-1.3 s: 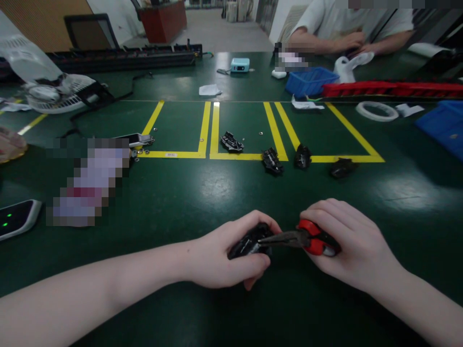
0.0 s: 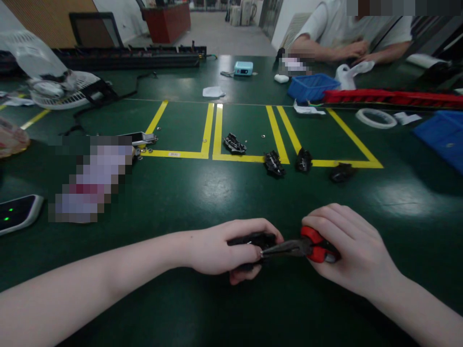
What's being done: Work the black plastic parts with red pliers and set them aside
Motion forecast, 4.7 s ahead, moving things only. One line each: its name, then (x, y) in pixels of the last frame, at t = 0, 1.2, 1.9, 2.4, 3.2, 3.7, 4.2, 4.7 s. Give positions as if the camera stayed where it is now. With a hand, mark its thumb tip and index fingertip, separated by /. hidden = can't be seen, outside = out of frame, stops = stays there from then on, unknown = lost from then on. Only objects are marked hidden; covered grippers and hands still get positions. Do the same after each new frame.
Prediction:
red-handled needle-nose pliers: (305, 248) (307, 228) (308, 224) (307, 223) (305, 221) (301, 226) (292, 237) (287, 235)
black plastic part: (252, 247) (253, 232) (259, 219) (258, 210) (257, 235) (253, 232) stops
left hand: (266, 255)/(281, 250) (261, 210)/(281, 213) (260, 241)/(266, 186) (262, 243)/(254, 174) (261, 256)/(268, 225) (256, 252)/(257, 223) (247, 243)/(248, 221) (249, 249)/(249, 223)
right hand: (310, 237)/(300, 227) (309, 224)/(302, 211) (309, 221)/(300, 205) (310, 221)/(299, 205) (315, 222)/(302, 203) (308, 227)/(295, 205) (289, 244)/(290, 214) (284, 245)/(285, 219)

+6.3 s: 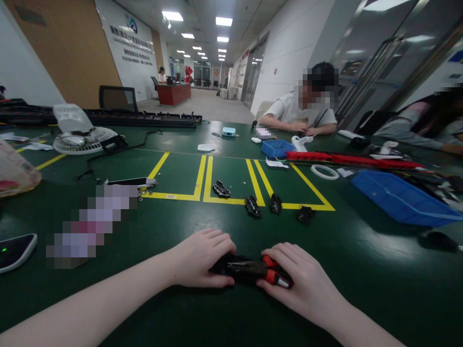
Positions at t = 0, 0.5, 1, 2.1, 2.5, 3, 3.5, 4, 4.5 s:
red-handled needle-nose pliers: (263, 271) (264, 268) (265, 264) (268, 258) (269, 260) (269, 263) (271, 264) stops
black plastic part: (232, 267) (235, 266) (236, 267) (234, 269) (229, 251) (229, 267) (231, 269) stops
left hand: (232, 283)/(233, 257) (235, 286)/(234, 256) (235, 281)/(236, 255) (249, 301)/(245, 231) (225, 253)/(239, 228) (236, 279)/(245, 256) (238, 284)/(237, 259) (240, 295)/(237, 265) (241, 294)/(238, 265)
right hand: (263, 277)/(261, 258) (261, 275)/(261, 257) (271, 264)/(262, 252) (273, 255)/(266, 248) (273, 255)/(268, 250) (265, 275)/(268, 253) (270, 269)/(270, 253) stops

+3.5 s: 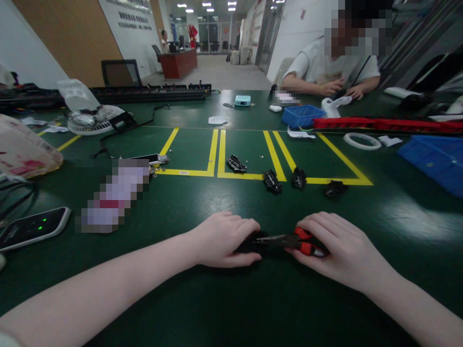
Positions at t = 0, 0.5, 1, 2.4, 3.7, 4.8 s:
left hand: (259, 258)/(258, 235) (262, 269)/(257, 240) (263, 268)/(258, 241) (259, 260)/(261, 234) (259, 260)/(260, 236) (262, 266)/(259, 241)

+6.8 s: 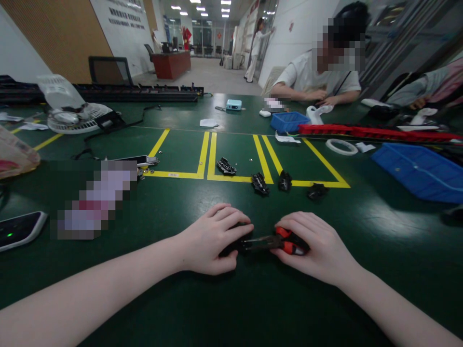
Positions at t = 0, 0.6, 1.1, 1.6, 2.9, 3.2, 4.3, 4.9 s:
red-handled needle-nose pliers: (279, 242) (277, 240) (277, 240) (277, 240) (272, 250) (272, 253) (273, 249) (274, 248)
left hand: (235, 251)/(254, 231) (234, 246)/(255, 213) (240, 248)/(253, 211) (241, 252)/(251, 208) (249, 281)/(251, 224) (248, 280)/(251, 225) (247, 274)/(255, 227) (247, 270)/(256, 229)
right hand: (276, 244)/(276, 230) (275, 244)/(276, 230) (275, 245)/(275, 231) (275, 245)/(275, 231) (269, 253)/(271, 241) (268, 256)/(271, 245) (270, 251)/(274, 241) (271, 250)/(275, 241)

